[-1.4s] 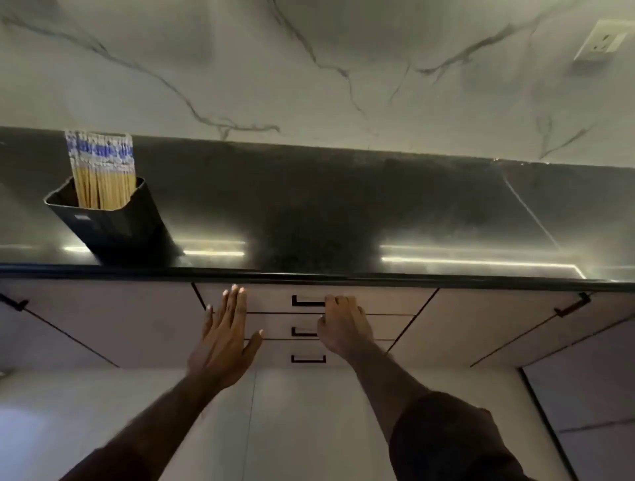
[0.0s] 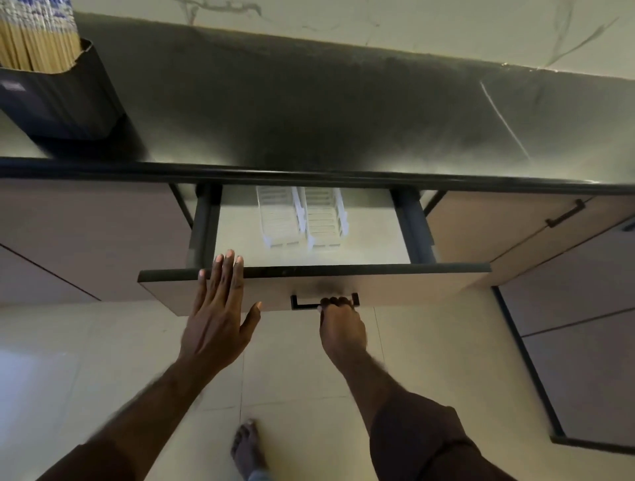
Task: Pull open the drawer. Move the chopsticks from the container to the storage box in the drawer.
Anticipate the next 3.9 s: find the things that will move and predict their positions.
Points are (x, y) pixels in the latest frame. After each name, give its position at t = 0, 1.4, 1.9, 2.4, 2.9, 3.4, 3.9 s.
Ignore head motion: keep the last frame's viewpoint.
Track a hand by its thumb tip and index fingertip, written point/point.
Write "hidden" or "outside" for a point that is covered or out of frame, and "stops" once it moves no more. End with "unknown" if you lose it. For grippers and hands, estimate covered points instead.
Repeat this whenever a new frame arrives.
kitchen drawer with black handle: (314, 253) (351, 276) stops
left hand: (259, 303)/(239, 260) (102, 268)/(59, 179) outside outside outside outside outside
right hand: (324, 315)/(322, 304) (168, 227)/(173, 210) outside outside outside outside outside

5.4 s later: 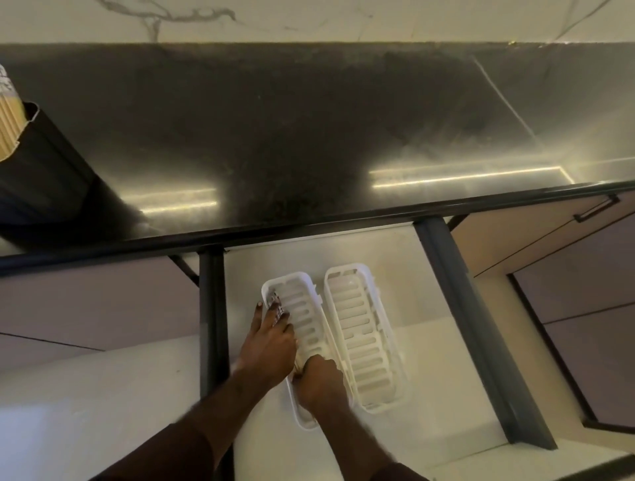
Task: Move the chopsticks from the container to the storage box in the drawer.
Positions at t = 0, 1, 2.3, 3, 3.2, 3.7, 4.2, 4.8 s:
bunch of blue-patterned wooden chopsticks: (295, 357) hidden hidden (283, 366) stops
bunch of blue-patterned wooden chopsticks: hidden outside outside (304, 286) (307, 320) (301, 349) (301, 350) (309, 337)
left hand: (292, 349)/(290, 326) outside outside (289, 248)/(289, 237) (300, 299)/(281, 256) (307, 338)/(303, 307) (302, 335)/(297, 303) (245, 173)/(261, 142)
right hand: (294, 370)/(306, 373) outside outside (310, 330)/(297, 340) (311, 356)/(309, 363) (307, 355)/(310, 357) (301, 363)/(305, 349) (265, 190)/(272, 184)

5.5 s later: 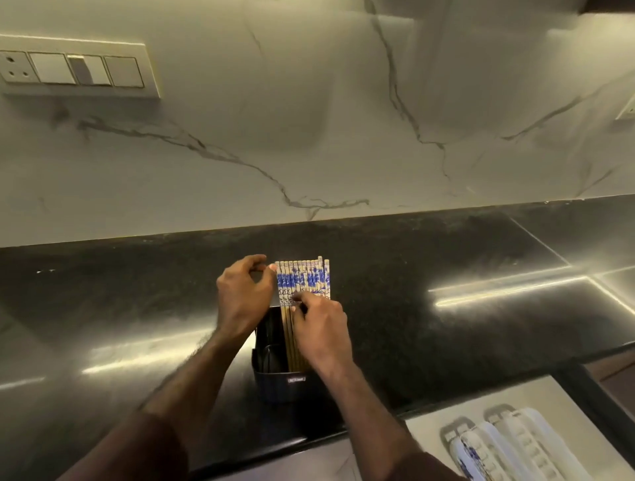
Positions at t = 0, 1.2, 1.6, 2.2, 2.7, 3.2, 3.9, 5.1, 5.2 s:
bunch of blue-patterned wooden chopsticks: (287, 312) (499, 320) outside outside outside outside hidden hidden hidden
bunch of blue-patterned wooden chopsticks: hidden hidden hidden hidden hidden (373, 334) (300, 313) (547, 321) (590, 367)
left hand: (273, 265)/(264, 255) (471, 238)/(468, 221) (582, 423)/(581, 412) outside/(500, 445) outside/(496, 463) (538, 384)/(526, 353) (293, 273)/(278, 256) (556, 266)/(550, 246) (592, 320)/(586, 298)
right hand: (293, 303)/(290, 291) (456, 334)/(449, 327) outside outside outside (563, 390)/(553, 378) (300, 315)/(301, 303) (534, 354)/(529, 355) (587, 398)/(585, 406)

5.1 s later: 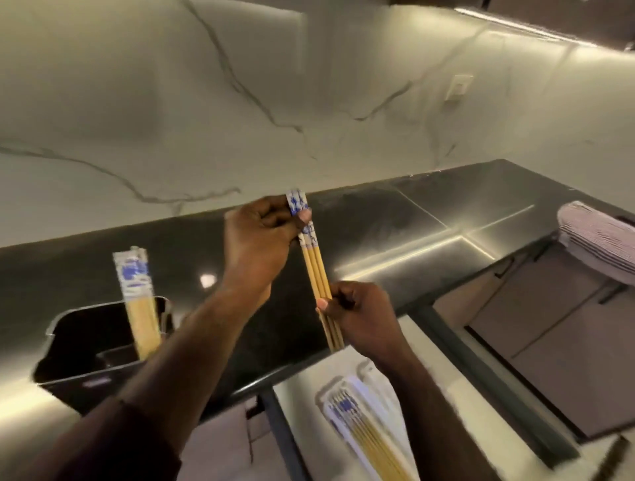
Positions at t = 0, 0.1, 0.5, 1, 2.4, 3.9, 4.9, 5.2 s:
bunch of blue-patterned wooden chopsticks: (316, 270) (372, 304) (412, 387) (405, 426) hidden hidden (417, 438) hidden
bunch of blue-patterned wooden chopsticks: (133, 305) (133, 305) hidden hidden (108, 309) (321, 282) (413, 419) (411, 421)
left hand: (310, 218)/(303, 201) (365, 263)/(360, 245) (407, 365)/(389, 345) (417, 418)/(404, 395) (103, 265)/(94, 240) (323, 224)/(316, 200) (406, 412)/(402, 384) (405, 418)/(400, 388)
right hand: (318, 301)/(316, 304) (375, 330)/(375, 337) (423, 406)/(423, 414) (416, 430)/(415, 433) (118, 300)/(118, 288) (319, 309)/(315, 312) (419, 423)/(419, 421) (418, 420)/(412, 416)

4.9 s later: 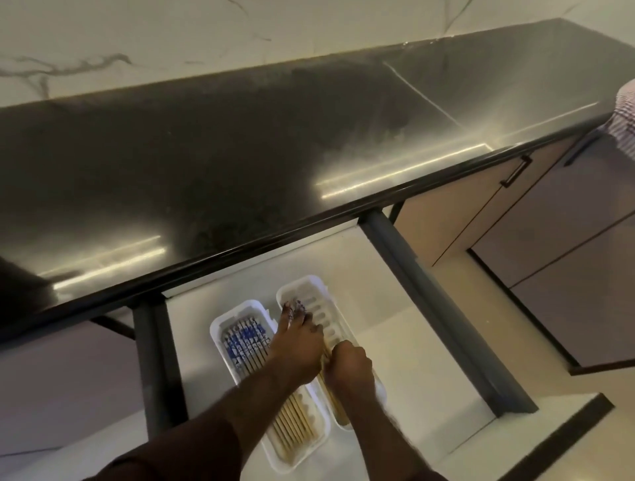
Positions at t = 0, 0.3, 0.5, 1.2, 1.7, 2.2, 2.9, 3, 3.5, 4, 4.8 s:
bunch of blue-patterned wooden chopsticks: (323, 354) (322, 356) (321, 356) hidden hidden hidden hidden hidden (330, 368) (330, 368) hidden
bunch of blue-patterned wooden chopsticks: outside outside outside outside outside outside outside outside (322, 341) (330, 325) (329, 342)
left hand: (315, 347)/(321, 313) (317, 352)/(322, 317) (315, 346)/(319, 322) outside outside outside unknown
right hand: (331, 359)/(335, 356) (332, 355)/(329, 350) (332, 356)/(328, 351) outside outside outside outside outside (327, 356)/(330, 372) (334, 345)/(341, 352) (326, 341)/(329, 336)

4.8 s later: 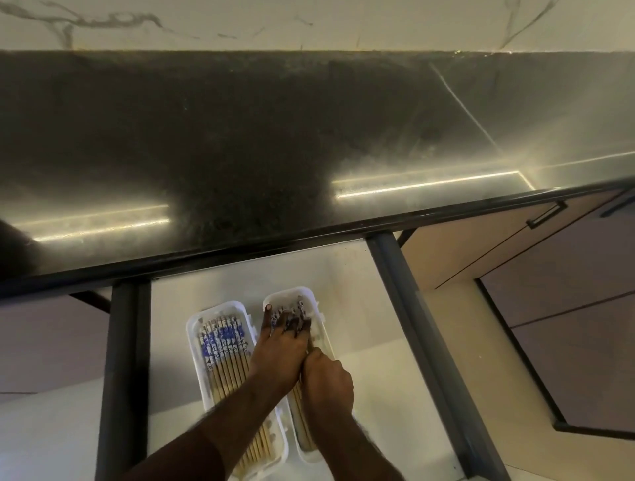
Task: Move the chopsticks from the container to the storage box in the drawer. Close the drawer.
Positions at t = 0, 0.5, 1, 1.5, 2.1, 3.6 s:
kitchen drawer with black handle: (293, 372) (293, 372) (293, 372) (293, 372) (294, 376) (277, 280)
bunch of blue-patterned wooden chopsticks: (307, 362) (311, 364) (324, 397) (324, 397) (324, 397) hidden
left hand: (306, 338)/(309, 308) (310, 344)/(312, 310) (306, 396)/(287, 338) outside outside (203, 325)/(158, 291)
right hand: (304, 361)/(308, 354) (301, 361)/(311, 353) (320, 402)/(338, 371) outside outside (276, 299)/(277, 276)

